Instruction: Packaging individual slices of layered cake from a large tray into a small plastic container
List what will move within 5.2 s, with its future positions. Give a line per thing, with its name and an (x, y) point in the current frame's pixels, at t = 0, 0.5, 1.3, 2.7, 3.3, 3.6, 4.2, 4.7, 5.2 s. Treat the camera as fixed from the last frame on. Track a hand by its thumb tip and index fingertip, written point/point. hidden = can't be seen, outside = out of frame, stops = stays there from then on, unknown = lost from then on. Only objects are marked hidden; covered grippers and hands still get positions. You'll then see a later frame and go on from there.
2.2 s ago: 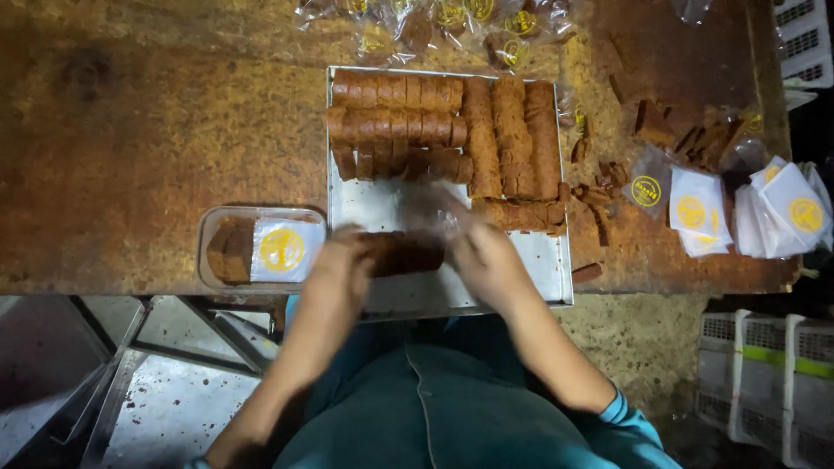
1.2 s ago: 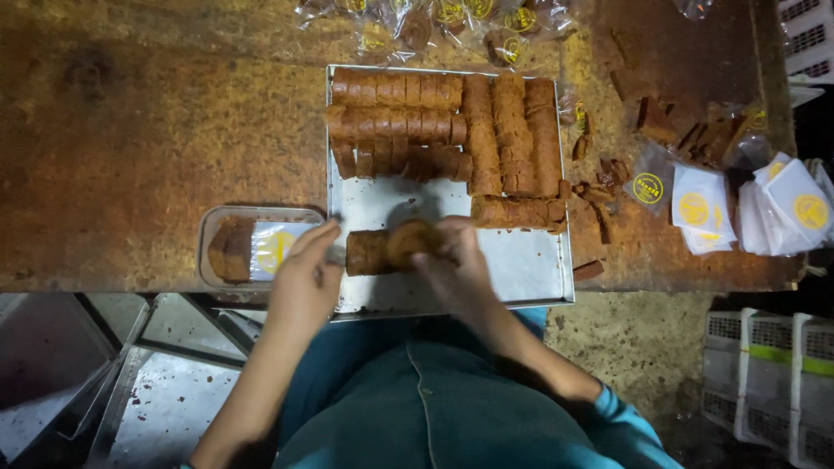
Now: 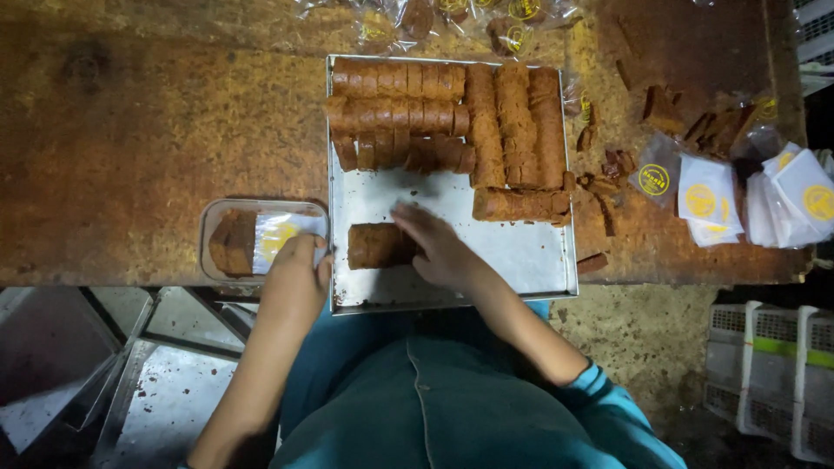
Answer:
round brown cake slice: (407, 245) (431, 241) (371, 245) hidden hidden hidden hidden hidden hidden
round brown cake slice: (394, 244) (394, 244) (394, 244) (364, 239) (401, 256) hidden hidden hidden hidden
round brown cake slice: (380, 245) (380, 245) (380, 245) (380, 245) (380, 245) (380, 245) (411, 217) (403, 229) hidden
clear bag with yellow logo: (285, 241) (286, 238) (363, 230) hidden hidden hidden hidden hidden hidden
clear bag with yellow logo: hidden hidden (285, 242) (361, 217) (407, 252) hidden hidden hidden hidden
clear bag with yellow logo: hidden hidden hidden (279, 248) (279, 248) (283, 244) (355, 240) (396, 218) hidden
left hand: (331, 261)/(327, 253) (304, 253)/(308, 247) (362, 262)/(367, 214) (367, 253)/(375, 217) (383, 280)/(391, 249) (332, 273)/(330, 258) (348, 264)/(367, 241) (397, 244)/(407, 220) (332, 260)/(325, 258)
right hand: (420, 258)/(394, 209) (430, 256)/(433, 226) (391, 274)/(373, 249) (379, 253)/(381, 232) (416, 246)/(407, 226) (438, 198)/(440, 154) (423, 225)/(438, 182) (397, 252)/(397, 199) (470, 195)/(475, 161)

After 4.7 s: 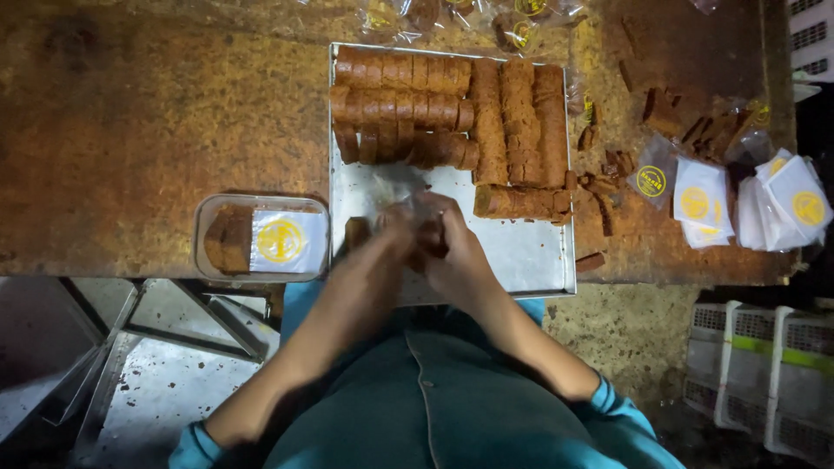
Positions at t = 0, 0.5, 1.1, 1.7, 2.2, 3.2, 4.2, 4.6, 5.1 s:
round brown cake slice: (384, 239) (384, 239) (365, 245) (400, 235) hidden hidden hidden hidden hidden
round brown cake slice: (356, 233) (356, 233) (356, 233) (356, 233) (356, 233) (446, 246) hidden hidden hidden
sliced brown cake roll: (513, 202) (513, 202) (513, 202) (513, 202) (513, 202) (513, 202) (393, 216) stops
round brown cake slice: hidden hidden hidden hidden hidden hidden (437, 224) (462, 223) (412, 245)
clear bag with yellow logo: (283, 241) (283, 241) (358, 214) (383, 226) hidden hidden hidden hidden hidden
clear bag with yellow logo: hidden hidden (279, 242) (279, 242) (282, 240) (445, 243) hidden hidden hidden
clear bag with yellow logo: hidden hidden hidden hidden hidden (286, 241) (289, 239) (327, 252) (380, 222)
left hand: (406, 241)/(414, 217) (333, 256)/(325, 253) (367, 259)/(376, 224) (405, 276)/(408, 238) (335, 262)/(328, 260) (370, 273)/(380, 247) (326, 268)/(322, 266) (343, 266)/(353, 246) (404, 264)/(408, 220)
right hand: (403, 249)/(403, 195) (480, 194)/(486, 159) (380, 265)/(379, 245) (407, 268)/(401, 203) (423, 193)/(415, 168) (461, 242)/(435, 225) (425, 247)/(439, 202) (467, 237)/(464, 205) (411, 261)/(408, 220)

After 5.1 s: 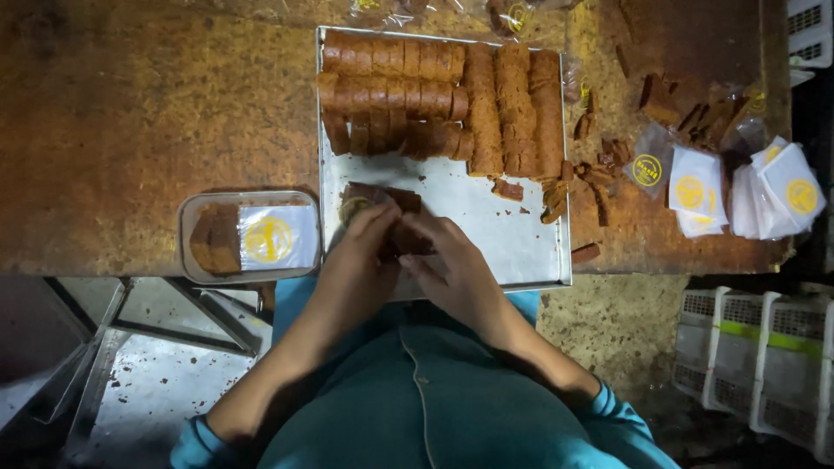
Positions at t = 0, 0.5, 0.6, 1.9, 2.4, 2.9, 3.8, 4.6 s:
round brown cake slice: (405, 238) (396, 238) (397, 236) (400, 245) (402, 243) (425, 220) (540, 78) hidden
round brown cake slice: (414, 203) (414, 203) (414, 203) (414, 203) (414, 203) (414, 203) (414, 203) (417, 224)
clear bag with yellow logo: (371, 216) (392, 240) (392, 239) (392, 246) (395, 245) (423, 223) (541, 61) hidden
clear bag with yellow logo: (272, 237) (272, 237) (272, 237) (272, 237) (272, 237) (272, 237) (273, 240) (358, 226)
left hand: (396, 258)/(401, 213) (395, 252)/(397, 212) (395, 247)/(396, 208) (397, 237)/(387, 194) (399, 253)/(394, 202) (443, 290)/(452, 269) (329, 251)/(313, 237) (366, 247)/(383, 216)
right hand: (403, 256)/(401, 214) (500, 203)/(506, 190) (498, 200)/(501, 191) (420, 250)/(400, 230) (418, 263)/(395, 231) (428, 219)/(432, 202) (530, 155)/(537, 139) (430, 230)/(452, 199)

